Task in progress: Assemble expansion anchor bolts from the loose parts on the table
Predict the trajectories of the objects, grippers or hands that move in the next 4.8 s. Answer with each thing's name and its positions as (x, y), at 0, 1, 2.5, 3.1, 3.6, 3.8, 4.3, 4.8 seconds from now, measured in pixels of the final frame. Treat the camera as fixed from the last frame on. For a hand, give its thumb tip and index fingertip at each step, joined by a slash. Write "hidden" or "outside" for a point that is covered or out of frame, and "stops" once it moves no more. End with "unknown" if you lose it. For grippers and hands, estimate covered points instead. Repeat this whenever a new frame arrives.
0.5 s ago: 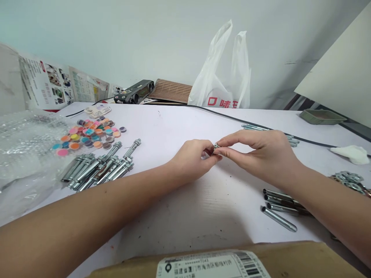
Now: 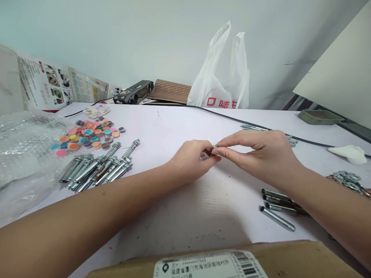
silver anchor bolt with sleeve: (213, 150) (208, 145) (209, 144) (208, 143) (208, 144) (208, 144) (208, 145) (204, 146)
left hand: (220, 157)/(215, 161) (214, 151)/(209, 154) (212, 151)/(213, 151) (212, 150)/(213, 151) (211, 150)/(213, 150) (212, 150)/(213, 151) (212, 150)/(210, 156) (212, 150)/(210, 156)
right hand: (221, 151)/(218, 151) (269, 136)/(274, 137) unknown

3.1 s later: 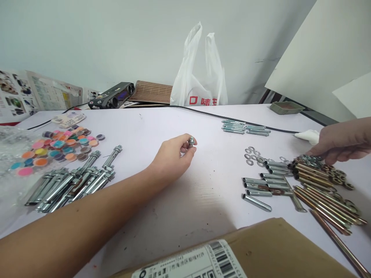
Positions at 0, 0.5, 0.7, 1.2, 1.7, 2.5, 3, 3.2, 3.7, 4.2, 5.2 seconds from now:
silver anchor bolt with sleeve: (191, 142) (191, 143) (190, 143) (191, 144) (188, 145) (191, 143) (189, 144) (193, 142) (191, 145) (191, 145) (142, 129)
silver hex nut: hidden hidden hidden (191, 141) (192, 140) (192, 140) (190, 140) (193, 138) (191, 142) (192, 143) (143, 117)
left hand: (195, 148)/(197, 149) (194, 148)/(197, 148) (195, 148)/(197, 149) (195, 148)/(194, 154) (195, 148)/(195, 154) (195, 149)/(193, 155) (194, 148)/(187, 156) (191, 151)/(187, 157) (195, 152)/(186, 159) (195, 151)/(190, 158) (150, 135)/(125, 141)

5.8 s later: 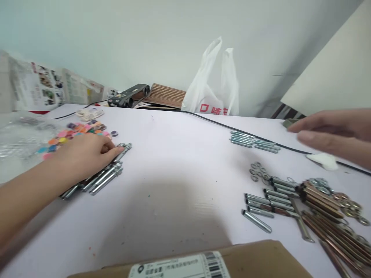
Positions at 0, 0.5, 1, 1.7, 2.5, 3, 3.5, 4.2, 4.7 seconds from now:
silver threaded bolt: hidden hidden (269, 144) (198, 143) (194, 145) stops
silver metal sleeve: hidden hidden hidden hidden (281, 182) (283, 167) (244, 151) (198, 138) (194, 148)
left hand: (125, 149)/(112, 155) (185, 150)/(177, 159) (216, 180)/(212, 187) (204, 150)/(203, 149) (198, 154)/(195, 146) (200, 153)/(195, 146) (195, 154)/(195, 146) stops

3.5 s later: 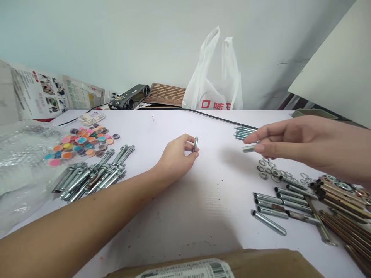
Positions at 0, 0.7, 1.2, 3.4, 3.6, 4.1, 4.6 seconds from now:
silver metal sleeve: (250, 148) (200, 137) (197, 147) (196, 147) (196, 147) (196, 147) (193, 147)
silver flat washer: hidden hidden hidden (288, 172) (289, 173) (293, 159) (195, 143)
left hand: (198, 153)/(198, 145) (199, 152)/(198, 145) (200, 153)/(197, 143) (204, 152)/(200, 148) (204, 153)/(200, 148) (206, 152)/(201, 147) (204, 148)/(202, 152)
right hand: (247, 143)/(246, 148) (200, 140)/(200, 143) (272, 150)/(279, 150) unknown

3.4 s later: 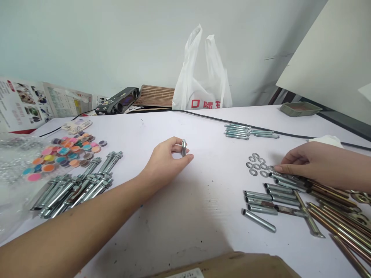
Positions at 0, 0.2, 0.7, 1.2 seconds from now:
silver flat washer: (272, 168) (273, 169) (272, 157) (176, 147)

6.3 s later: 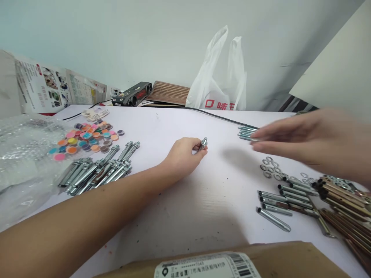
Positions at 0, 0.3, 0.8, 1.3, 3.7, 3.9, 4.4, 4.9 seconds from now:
silver threaded bolt: (203, 144) (202, 145) (202, 143) (201, 143) (122, 153) hidden hidden hidden
left hand: (206, 150)/(207, 153) (207, 151)/(206, 154) (207, 151)/(201, 158) (208, 152)/(206, 155) (124, 149)/(115, 159) (117, 151)/(116, 157) (189, 149)/(186, 154) (216, 173)/(215, 181)
right hand: (245, 149)/(242, 138) (206, 143)/(200, 137) (205, 146)/(205, 139) (220, 126)/(223, 150) unknown

